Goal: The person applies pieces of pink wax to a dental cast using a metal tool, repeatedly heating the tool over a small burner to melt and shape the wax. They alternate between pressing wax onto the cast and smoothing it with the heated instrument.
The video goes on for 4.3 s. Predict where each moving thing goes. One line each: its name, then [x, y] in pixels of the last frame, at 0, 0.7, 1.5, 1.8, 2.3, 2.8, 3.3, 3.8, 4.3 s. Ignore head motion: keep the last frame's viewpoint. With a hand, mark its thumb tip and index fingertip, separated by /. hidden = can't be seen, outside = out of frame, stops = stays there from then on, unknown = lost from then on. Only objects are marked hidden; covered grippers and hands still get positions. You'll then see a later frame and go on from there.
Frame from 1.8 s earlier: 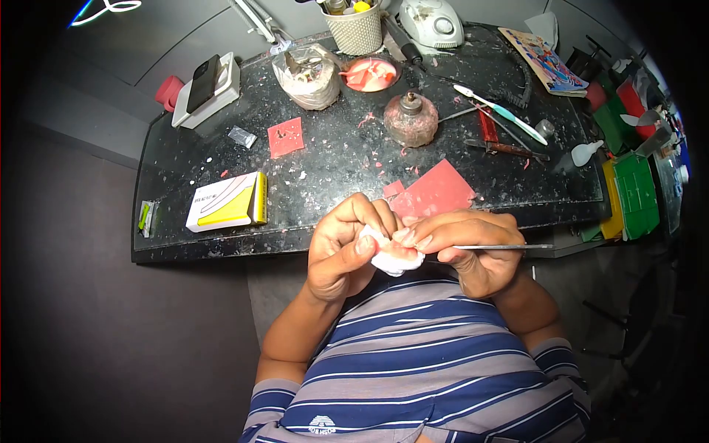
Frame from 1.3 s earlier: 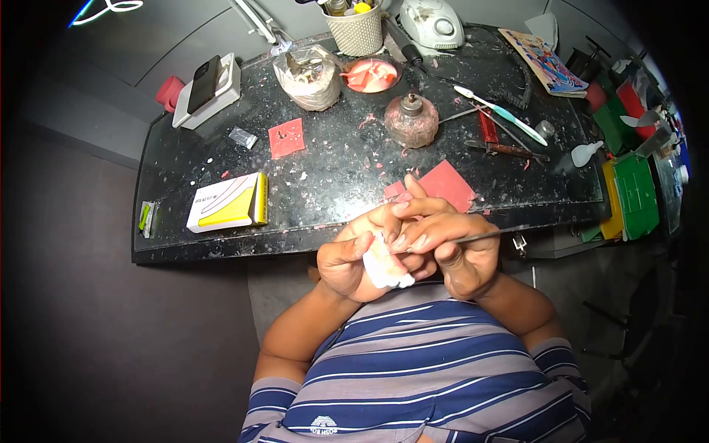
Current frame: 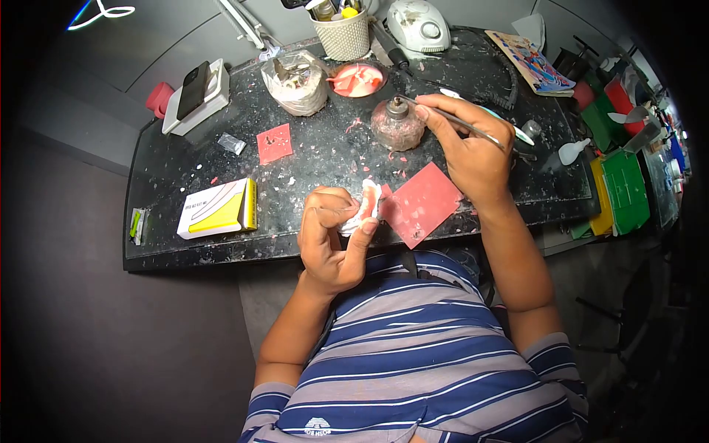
white dental cast with pink wax: [364, 208] [362, 223] [357, 240] [362, 255] [367, 252] [366, 229] [369, 228] [362, 222] [353, 248]
metal wax knife: [454, 120] [447, 242] [458, 244] [462, 241] [460, 200] [455, 237] [457, 237] [457, 112] [465, 224]
left hand: [373, 219]/[356, 214] [376, 236]/[354, 231] [359, 250]/[342, 234] [339, 257]/[341, 239] [336, 242]/[349, 234] [370, 244]/[351, 232] [375, 243]/[355, 234] [365, 237]/[348, 227] [334, 259]/[328, 239]
right hand: [427, 113]/[426, 102] [404, 237]/[398, 223] [407, 247]/[404, 234] [416, 259]/[409, 246] [432, 206]/[412, 205] [412, 232]/[410, 220] [413, 226]/[412, 215] [425, 105]/[425, 98] [415, 240]/[415, 229]

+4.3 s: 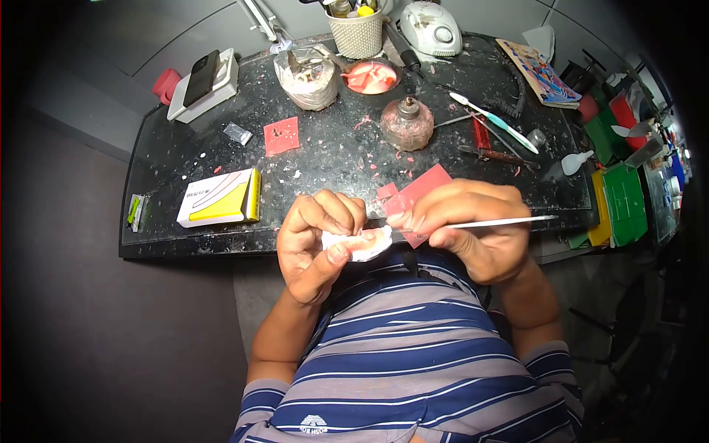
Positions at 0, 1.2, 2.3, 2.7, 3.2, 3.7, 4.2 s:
white dental cast with pink wax: [362, 243] [359, 257] [369, 232] [378, 223] [356, 200] [354, 198] [347, 199]
metal wax knife: [476, 224] [455, 233] [474, 197] [466, 231] [460, 179] [452, 186] [452, 186]
left hand: [343, 252]/[337, 232] [325, 242]/[343, 233] [349, 234]/[347, 221] [386, 242]/[365, 234] [362, 213]/[343, 209] [355, 207]/[340, 203] [353, 201]/[338, 202]
right hand: [425, 238]/[425, 226] [431, 245]/[416, 241] [443, 198]/[429, 192] [428, 223]/[422, 210] [464, 196]/[478, 206] [413, 279]/[408, 276] [411, 287]/[405, 282]

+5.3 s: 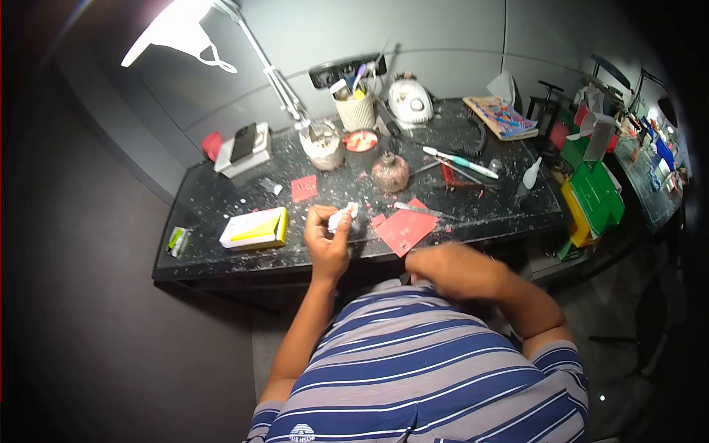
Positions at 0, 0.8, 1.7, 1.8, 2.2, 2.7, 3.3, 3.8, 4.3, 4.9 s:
white dental cast with pink wax: [343, 216] [356, 220] [359, 225] [358, 225] [357, 224] [356, 224] [333, 217] [336, 219] [329, 218] [320, 222]
small pink wax strip: [378, 219] [378, 219] [378, 219] [378, 219] [378, 219] [378, 219] [378, 219] [374, 222] [386, 206] [402, 186]
left hand: [348, 214]/[338, 217] [358, 225]/[347, 221] [379, 230]/[346, 193] [377, 229]/[348, 193] [376, 226]/[344, 194] [377, 227]/[345, 195] [354, 215]/[323, 196] [359, 219]/[328, 191] [319, 208]/[314, 199] [298, 207]/[309, 195]
right hand: [423, 271]/[420, 266] [422, 199]/[423, 193] [464, 167]/[465, 154] [471, 175]/[471, 163] [479, 180]/[480, 171] [481, 179]/[482, 170] [390, 219]/[388, 208] [377, 223]/[380, 214] [375, 228]/[378, 218] [403, 180]/[403, 179]

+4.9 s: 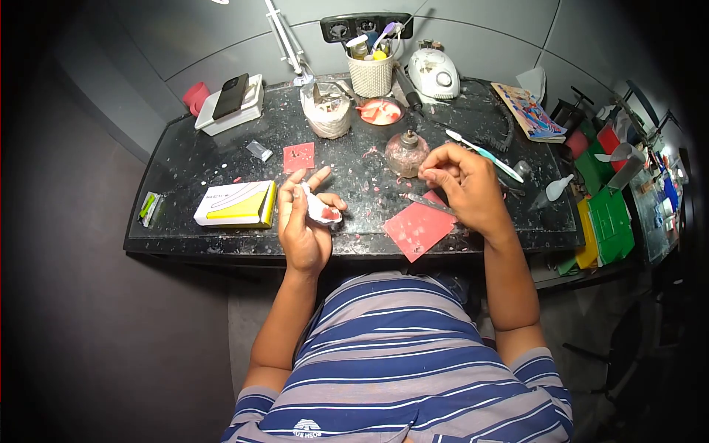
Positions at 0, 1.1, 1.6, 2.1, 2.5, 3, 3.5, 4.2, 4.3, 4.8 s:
white dental cast with pink wax: [318, 207] [324, 203] [325, 205] [324, 205] [324, 206] [323, 205] [351, 213] [360, 222] [359, 222] [353, 223]
small pink wax strip: [424, 177] [432, 127] [410, 128] [428, 128] [428, 127] [424, 135] [375, 201] [369, 213] [368, 212] [357, 213]
left hand: [291, 188]/[307, 172] [298, 184]/[317, 169] [298, 184]/[318, 168] [299, 185]/[324, 176] [300, 184]/[323, 176] [298, 186]/[327, 175] [357, 223]/[357, 185] [369, 233]/[365, 217] [367, 232]/[362, 217] [353, 219]/[348, 212]
right hand: [428, 171]/[429, 170] [445, 132]/[445, 126] [425, 131]/[425, 126] [438, 131]/[438, 129] [438, 129]/[437, 130] [435, 135]/[433, 137] [395, 197]/[394, 182] [385, 207]/[383, 195] [385, 205]/[382, 191] [372, 223]/[368, 206]

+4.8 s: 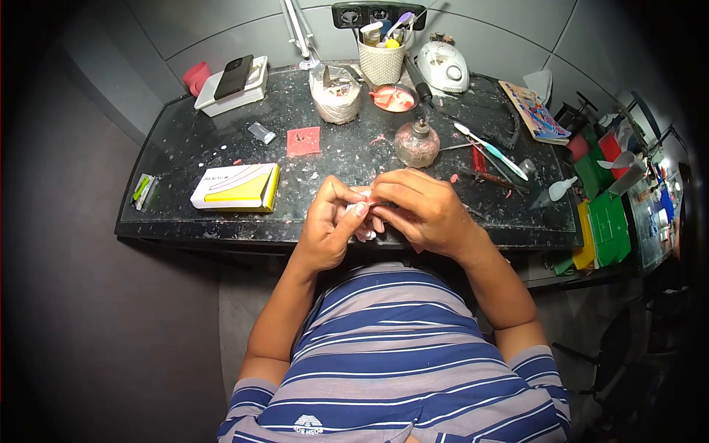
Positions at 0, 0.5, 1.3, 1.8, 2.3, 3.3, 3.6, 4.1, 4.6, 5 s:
white dental cast with pink wax: [363, 210] [369, 206] [375, 216] [378, 218] [377, 218] [375, 208] [369, 209] [364, 207] [367, 207] [356, 198]
left hand: [363, 207]/[358, 199] [376, 208]/[372, 189] [376, 209]/[376, 194] [378, 210]/[384, 201] [376, 208]/[379, 198] [369, 201]/[383, 189] [368, 203]/[384, 200] [359, 198]/[379, 200] [360, 198]/[379, 199] [349, 186]/[371, 181]
right hand: [382, 211]/[380, 194] [388, 200]/[387, 188] [395, 218]/[393, 195] [398, 220]/[397, 200] [400, 219]/[393, 197] [399, 222]/[391, 201] [395, 223]/[386, 202] [385, 219]/[376, 199] [394, 213]/[389, 200] [456, 200]/[459, 183]

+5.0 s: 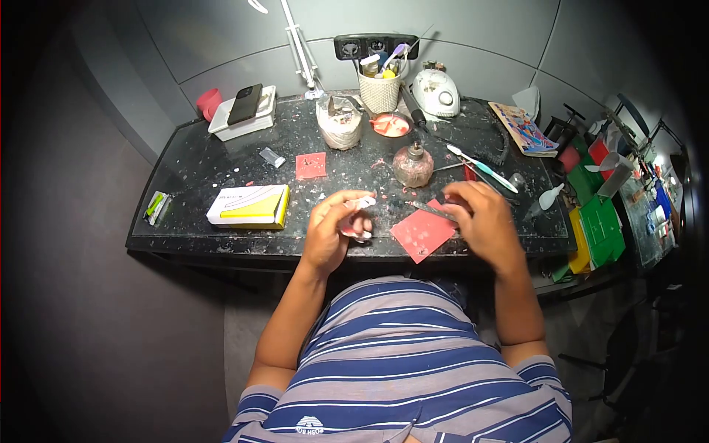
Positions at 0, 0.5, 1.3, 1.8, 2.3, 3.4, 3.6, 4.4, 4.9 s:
white dental cast with pink wax: [359, 214] [362, 217] [370, 227] stops
metal wax knife: [439, 213] [445, 215] [444, 225] [431, 239] [422, 254] [420, 254] [419, 253] [417, 259] [414, 257]
left hand: [353, 203]/[372, 198] [355, 212]/[376, 207] [374, 234]/[386, 220] [377, 235]/[387, 222] [376, 234]/[386, 224] [375, 229]/[384, 220] [374, 229]/[383, 220] [370, 222]/[381, 217] [369, 223]/[383, 225]
right hand: [449, 212]/[450, 197] [474, 225]/[479, 218] [414, 221]/[408, 208] [410, 234]/[406, 218] [395, 251]/[390, 237] [396, 247]/[392, 235] [397, 247]/[391, 234] [404, 245]/[389, 233] [404, 242]/[391, 232]

